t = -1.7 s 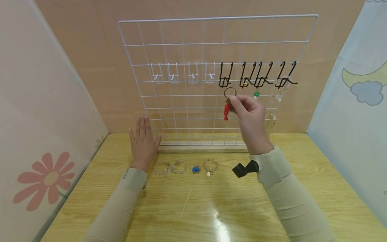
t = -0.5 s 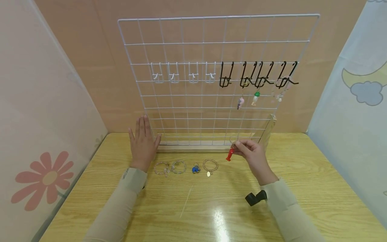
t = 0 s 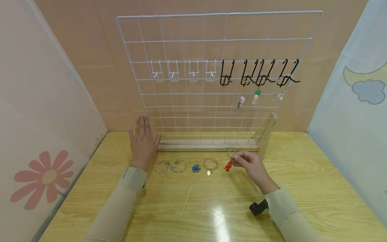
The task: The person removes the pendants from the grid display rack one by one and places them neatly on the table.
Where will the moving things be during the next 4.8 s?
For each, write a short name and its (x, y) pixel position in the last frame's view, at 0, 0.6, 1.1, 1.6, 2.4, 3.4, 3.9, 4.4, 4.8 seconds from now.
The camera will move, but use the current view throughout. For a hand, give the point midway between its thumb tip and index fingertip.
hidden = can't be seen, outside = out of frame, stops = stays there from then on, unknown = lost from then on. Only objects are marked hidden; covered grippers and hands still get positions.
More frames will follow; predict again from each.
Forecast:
purple figure keychain: (242, 100) (242, 100) (242, 100) (242, 100) (242, 100) (242, 100) (237, 102) (233, 103) (240, 108)
right hand: (237, 159) (234, 161) (232, 158) (230, 158) (239, 140) (251, 97) (248, 88) (243, 88) (244, 87)

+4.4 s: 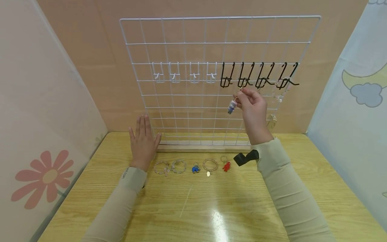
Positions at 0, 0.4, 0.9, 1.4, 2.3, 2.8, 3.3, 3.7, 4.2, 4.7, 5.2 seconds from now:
purple figure keychain: (233, 104) (240, 109) (240, 110) (241, 110) (241, 141) (240, 161) (241, 172) stops
right hand: (243, 90) (244, 89) (247, 93) (247, 92) (244, 126) (241, 147) (242, 159) (242, 160) (240, 158) (241, 160) (243, 160)

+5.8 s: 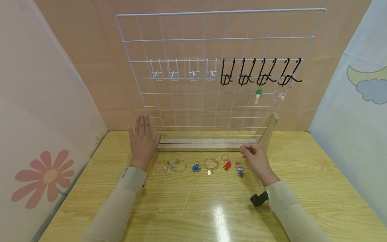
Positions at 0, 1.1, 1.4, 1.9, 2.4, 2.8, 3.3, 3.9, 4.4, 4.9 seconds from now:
green and white figure keychain: (258, 95) (258, 95) (258, 95) (255, 96) (258, 98) (260, 100) (261, 102) (266, 102) (268, 116) (265, 136)
right hand: (246, 148) (267, 103) (267, 96) (263, 90) (266, 88) (268, 88) (269, 87) (275, 86) (277, 104) (271, 126)

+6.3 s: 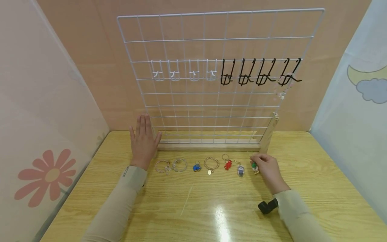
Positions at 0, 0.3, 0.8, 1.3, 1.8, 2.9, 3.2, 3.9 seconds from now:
green and white figure keychain: (255, 167) (252, 167) (246, 167) stops
right hand: (256, 158) (253, 159) (251, 160) (250, 159) (254, 149) (291, 100) (292, 93) (290, 88)

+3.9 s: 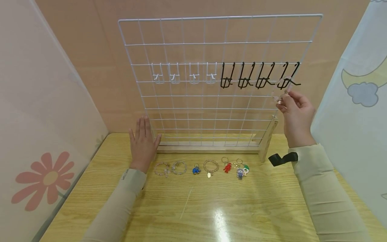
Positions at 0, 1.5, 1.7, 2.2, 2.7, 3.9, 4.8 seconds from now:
clear pink bead bracelet: (280, 93) (290, 94) (287, 95) (271, 112) (259, 132) (260, 168) (260, 170)
right hand: (289, 92) (300, 85) (297, 87) (279, 105) (266, 127) (262, 164) (265, 165)

